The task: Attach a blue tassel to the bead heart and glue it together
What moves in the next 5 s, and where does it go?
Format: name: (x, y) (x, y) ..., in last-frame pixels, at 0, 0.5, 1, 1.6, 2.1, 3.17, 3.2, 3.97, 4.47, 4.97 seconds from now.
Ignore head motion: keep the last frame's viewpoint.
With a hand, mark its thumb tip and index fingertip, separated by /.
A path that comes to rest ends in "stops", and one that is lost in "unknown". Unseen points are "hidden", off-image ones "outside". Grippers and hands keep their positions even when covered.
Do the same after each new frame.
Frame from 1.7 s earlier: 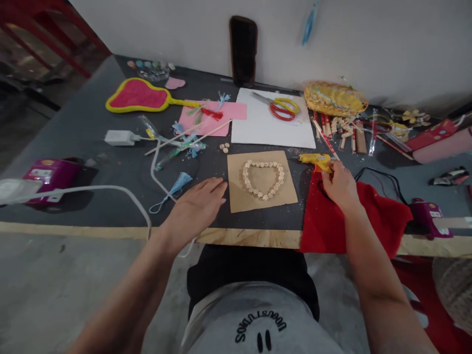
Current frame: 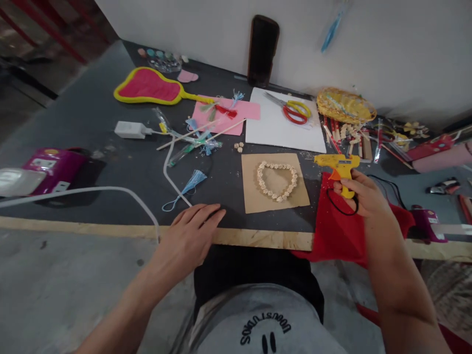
yellow hot glue gun: (341, 166) (342, 159) (328, 161) (329, 162) (331, 163) (332, 163) (333, 163) (329, 166) stops
blue tassel with loop: (193, 182) (193, 182) (193, 182) (193, 182) (193, 182) (193, 182) (193, 182) (207, 172) hidden hidden
left hand: (209, 227)/(226, 213) (242, 178)/(262, 170) (257, 165)/(273, 164) (259, 163)/(274, 160) (262, 161)/(276, 155) (211, 204)/(219, 193) (205, 200)/(210, 189) (193, 182)/(196, 179) (255, 226)/(262, 221) (281, 245)/(292, 247)
right hand: (338, 181)/(340, 176) (339, 174)/(335, 165) (330, 171)/(324, 164) (334, 170)/(326, 166) (336, 168)/(326, 167) (335, 163)/(330, 164) (335, 163)/(330, 164) (339, 168)/(334, 172) (314, 215)/(306, 209) (291, 227)/(281, 223)

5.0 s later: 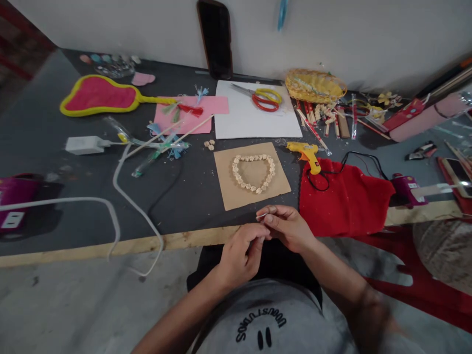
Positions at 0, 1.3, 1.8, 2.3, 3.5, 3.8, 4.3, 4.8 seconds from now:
left hand: (259, 236)/(268, 236) (270, 222)/(268, 233) (272, 220)/(268, 226) (269, 221)/(270, 227) (251, 214)/(251, 222) stops
right hand: (265, 217)/(258, 215) (270, 216)/(281, 226) (275, 212)/(274, 218) (272, 212)/(279, 221) (259, 193)/(257, 189) stops

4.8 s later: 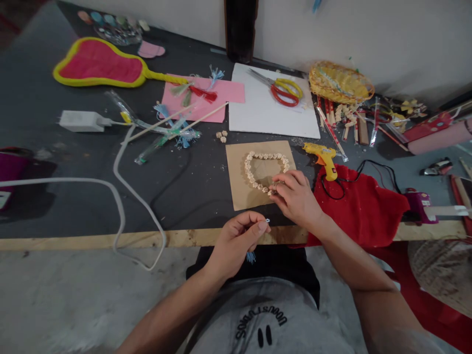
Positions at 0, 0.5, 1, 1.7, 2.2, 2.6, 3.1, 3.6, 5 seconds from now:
blue tassel with loop: (251, 256) (251, 256) (257, 251) (271, 250) (273, 249) (277, 252) (274, 248) hidden hidden
small cream flower bead: (271, 193) (270, 192) (282, 195) (288, 206) (289, 207) (287, 208) (288, 210) (286, 208) (290, 211)
left hand: (268, 221)/(266, 228) (268, 221)/(266, 228) (275, 215)/(271, 221) (291, 212)/(281, 218) (292, 212)/(284, 214) (293, 213)/(282, 219) (291, 215)/(287, 219) (286, 215)/(287, 214) (294, 217)/(292, 222)
right hand: (271, 194)/(270, 192) (271, 195)/(270, 193) (282, 197)/(278, 191) (290, 210)/(285, 202) (290, 211)/(285, 204) (289, 212)/(283, 206) (288, 213)/(282, 210) (288, 212)/(284, 210) (294, 215)/(289, 215)

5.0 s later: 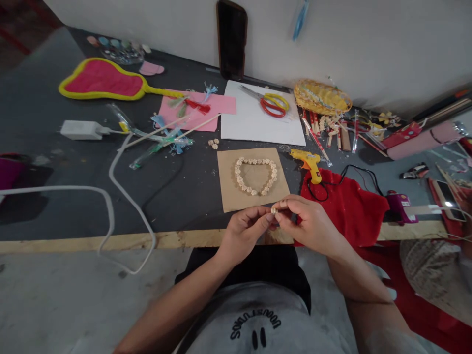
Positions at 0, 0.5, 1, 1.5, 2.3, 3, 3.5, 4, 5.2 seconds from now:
blue tassel with loop: hidden hidden hidden (271, 236) (271, 238) (270, 238) (265, 235) hidden (255, 231)
small cream flower bead: (274, 210) (273, 210) (273, 209) (276, 217) (279, 224) (277, 221) (272, 210) (274, 210) (258, 204)
left hand: (276, 215)/(276, 221) (276, 216)/(275, 219) (276, 214)/(275, 219) (278, 218)/(277, 229) (281, 224)/(280, 232) (283, 222)/(278, 227) (278, 214)/(273, 219) (275, 216)/(274, 220) (262, 206)/(260, 212)
right hand: (277, 214)/(273, 214) (277, 212)/(272, 213) (278, 212)/(272, 213) (280, 219)/(271, 214) (281, 225)/(277, 227) (283, 223)/(273, 217) (277, 211)/(273, 211) (278, 213)/(273, 212) (306, 170)/(312, 168)

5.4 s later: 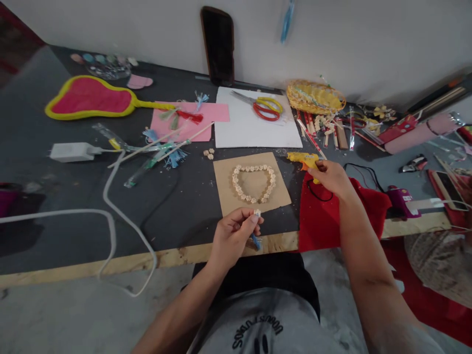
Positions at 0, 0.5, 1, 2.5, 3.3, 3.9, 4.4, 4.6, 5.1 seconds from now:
yellow hot glue gun: (305, 160) (336, 151) (312, 204) (304, 217) (306, 217) (305, 219) (304, 221) (304, 222) (309, 220)
right hand: (308, 170)/(311, 167) (329, 167)/(337, 160) (314, 224)/(298, 220) (306, 236)/(301, 238) (306, 238)/(305, 240) (306, 238)/(304, 241) (304, 240)/(301, 239) (303, 242)/(298, 240) (307, 239)/(305, 240)

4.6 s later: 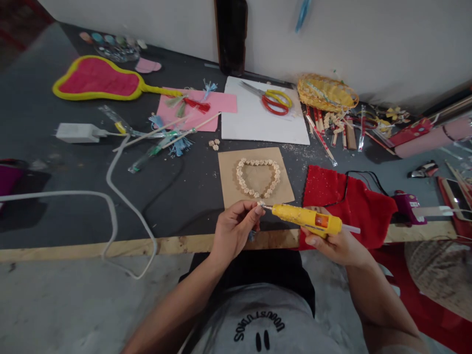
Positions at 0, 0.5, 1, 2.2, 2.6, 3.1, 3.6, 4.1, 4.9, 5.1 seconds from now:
yellow hot glue gun: (310, 219) (316, 218) (338, 182) (357, 162) (343, 171) stops
small cream flower bead: (260, 204) (261, 203) (262, 205) (267, 205) (266, 205) (274, 211) (275, 213) (276, 220) (272, 217) (273, 217)
left hand: (265, 207)/(262, 214) (263, 206)/(262, 214) (261, 208)/(260, 213) (267, 207)/(265, 213) (267, 208)/(266, 215) (277, 215)/(272, 223) (278, 218)/(275, 225) (283, 223)/(277, 230) (270, 222)/(271, 223) (271, 220)/(270, 222)
right hand: (306, 240)/(300, 238) (311, 237)/(307, 238) (333, 198)/(321, 197) (344, 182)/(344, 167) (358, 178)/(358, 184) (280, 215)/(275, 215) (281, 218)/(277, 224) (283, 218)/(281, 227) (283, 218)/(283, 220) (278, 216)/(280, 224)

